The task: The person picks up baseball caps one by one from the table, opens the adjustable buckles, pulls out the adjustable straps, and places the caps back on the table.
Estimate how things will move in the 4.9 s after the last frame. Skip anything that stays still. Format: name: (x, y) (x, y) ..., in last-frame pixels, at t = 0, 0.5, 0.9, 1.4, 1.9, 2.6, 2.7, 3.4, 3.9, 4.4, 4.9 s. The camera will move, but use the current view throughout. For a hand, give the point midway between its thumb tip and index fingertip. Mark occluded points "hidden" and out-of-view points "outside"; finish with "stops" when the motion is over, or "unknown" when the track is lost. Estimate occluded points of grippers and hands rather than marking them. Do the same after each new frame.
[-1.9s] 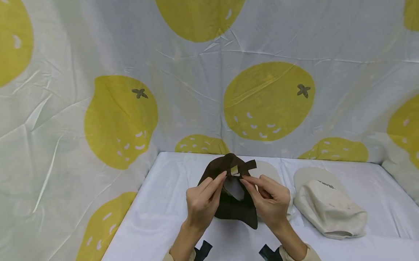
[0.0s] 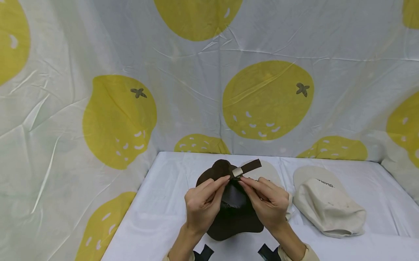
dark brown baseball cap: (232, 199) (236, 207) (236, 201) (237, 201) (238, 201) stops
right hand: (238, 183) (240, 182) (241, 182) (245, 180) (246, 180) (246, 179) (246, 180) (247, 182) (252, 178) (255, 176) (257, 171)

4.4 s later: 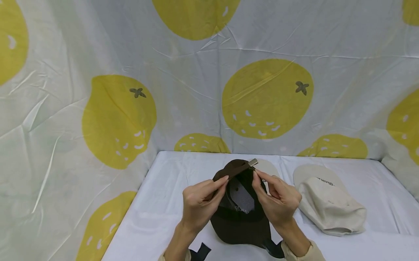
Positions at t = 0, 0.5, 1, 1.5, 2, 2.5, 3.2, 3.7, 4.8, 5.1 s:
dark brown baseball cap: (240, 202) (240, 201) (241, 200) (240, 201) (240, 201) (241, 203) (239, 205) (238, 206) (238, 209) (238, 210)
left hand: (222, 181) (215, 179) (215, 181) (218, 186) (219, 187) (216, 183) (214, 180) (212, 178) (214, 180) (215, 181)
right hand: (254, 175) (255, 170) (255, 169) (253, 170) (252, 172) (251, 175) (256, 187) (261, 198) (269, 221) (271, 225)

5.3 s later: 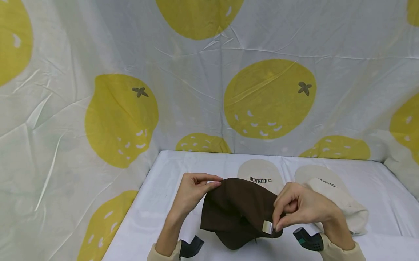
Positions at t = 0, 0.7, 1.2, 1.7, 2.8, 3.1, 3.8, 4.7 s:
dark brown baseball cap: (240, 212) (241, 212) (241, 211) (245, 213) (248, 217) (248, 217) (247, 217) (237, 214)
left hand: (217, 182) (217, 183) (217, 184) (222, 187) (229, 192) (229, 192) (228, 192) (220, 191)
right hand: (273, 228) (274, 227) (259, 203) (246, 185) (244, 188) (244, 188) (244, 190) (235, 188)

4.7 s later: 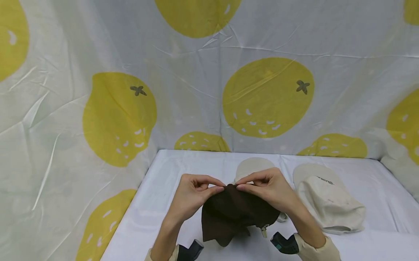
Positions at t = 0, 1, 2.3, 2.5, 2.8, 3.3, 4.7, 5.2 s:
dark brown baseball cap: (236, 212) (204, 171) (204, 172) (206, 173) (206, 176) (205, 179) (209, 178) (209, 178)
left hand: (219, 189) (193, 153) (194, 159) (195, 165) (195, 173) (194, 182) (225, 185) (244, 193)
right hand: (234, 186) (204, 153) (204, 157) (204, 164) (205, 172) (204, 180) (248, 179) (266, 190)

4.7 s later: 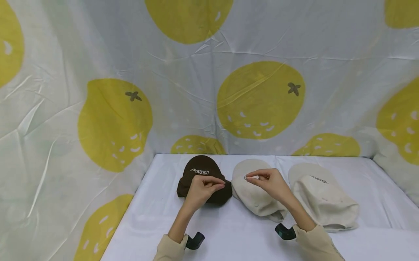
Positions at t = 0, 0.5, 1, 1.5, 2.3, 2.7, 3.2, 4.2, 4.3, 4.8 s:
cream COLORADO baseball cap: (256, 189) (256, 189) (256, 189) (257, 188) (258, 188) (264, 201) (264, 213) (258, 218) (258, 218) (252, 216)
left hand: (220, 187) (239, 194) (244, 203) (245, 206) (246, 203) (249, 195) (248, 190) (243, 188) (243, 188) (238, 183)
right hand: (243, 179) (261, 190) (261, 204) (259, 207) (260, 205) (266, 197) (267, 191) stops

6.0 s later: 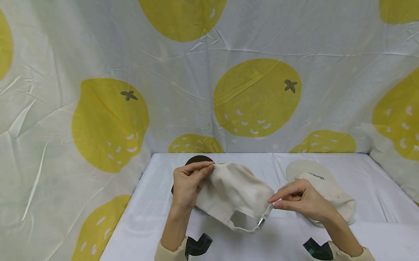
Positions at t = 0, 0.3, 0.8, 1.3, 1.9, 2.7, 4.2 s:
cream COLORADO baseball cap: (232, 195) (231, 194) (230, 194) (233, 192) (238, 201) (247, 210) (253, 209)
left hand: (208, 167) (206, 166) (206, 165) (208, 166) (225, 178) (223, 176) (276, 204)
right hand: (270, 205) (267, 207) (265, 206) (271, 203) (283, 190) (277, 183) (278, 181)

